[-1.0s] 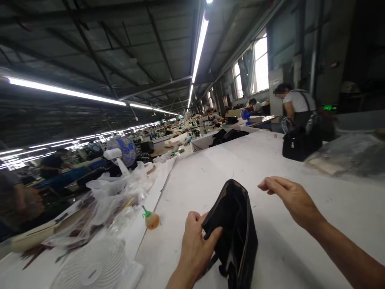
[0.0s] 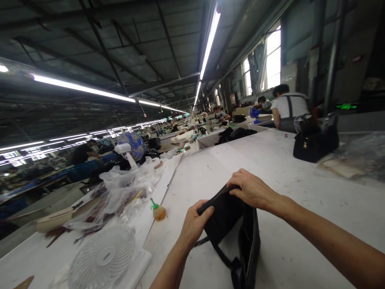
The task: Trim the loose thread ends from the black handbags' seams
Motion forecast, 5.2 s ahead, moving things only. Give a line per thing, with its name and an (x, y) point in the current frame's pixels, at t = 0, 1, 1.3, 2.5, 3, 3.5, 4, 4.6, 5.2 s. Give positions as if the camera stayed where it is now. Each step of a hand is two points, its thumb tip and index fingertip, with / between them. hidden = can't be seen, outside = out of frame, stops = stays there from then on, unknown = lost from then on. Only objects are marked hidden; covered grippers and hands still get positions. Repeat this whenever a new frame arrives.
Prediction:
black handbag: (235, 227) (233, 230) (234, 231) (240, 225) (239, 225) (241, 220) (233, 232) (233, 232) (227, 231)
left hand: (213, 208)/(215, 206) (214, 205)/(215, 203) (214, 205)/(216, 203) (221, 197)/(222, 198) (223, 199)/(223, 200) (227, 189)/(226, 195) (217, 194)/(216, 199) (218, 189)/(220, 189) (203, 187)/(203, 187)
right hand: (231, 191)/(229, 191) (226, 191)/(230, 194) (224, 189)/(230, 193) (238, 182)/(240, 185) (236, 180)/(238, 180) (235, 185)/(234, 184) (234, 181)/(235, 184) (236, 191)/(236, 192) (239, 274)/(240, 226)

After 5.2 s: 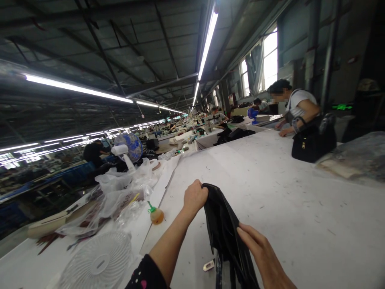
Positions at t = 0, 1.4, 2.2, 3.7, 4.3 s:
black handbag: (227, 237) (243, 204) (242, 204) (247, 208) (247, 209)
left hand: (202, 190)/(202, 190) (228, 175)/(226, 176) (228, 173)/(226, 178) (225, 181)/(224, 181) (223, 178)/(222, 180)
right hand: (240, 283)/(240, 232) (268, 181)/(263, 177) (254, 175)/(253, 175) (246, 179)/(247, 181) (240, 178)/(241, 180)

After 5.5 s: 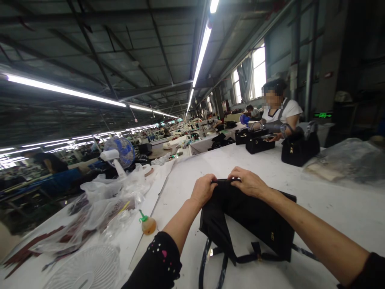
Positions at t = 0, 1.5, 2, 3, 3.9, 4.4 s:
right hand: (234, 182)/(229, 181) (230, 181)/(230, 183) (230, 181)/(231, 181) (232, 181)/(231, 182) (232, 183)/(226, 179) (223, 182)/(223, 182)

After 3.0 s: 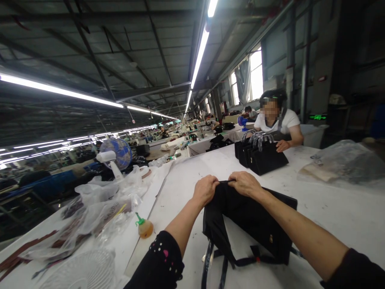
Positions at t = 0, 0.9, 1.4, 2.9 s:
black handbag: (247, 219) (245, 218) (245, 220) (253, 231)
left hand: (219, 183)/(219, 184) (214, 193)/(213, 184) (213, 192)/(213, 187) (221, 190)/(221, 191)
right hand: (230, 183)/(229, 183) (230, 184)/(225, 180) (222, 184)/(221, 183) (228, 192)/(227, 191)

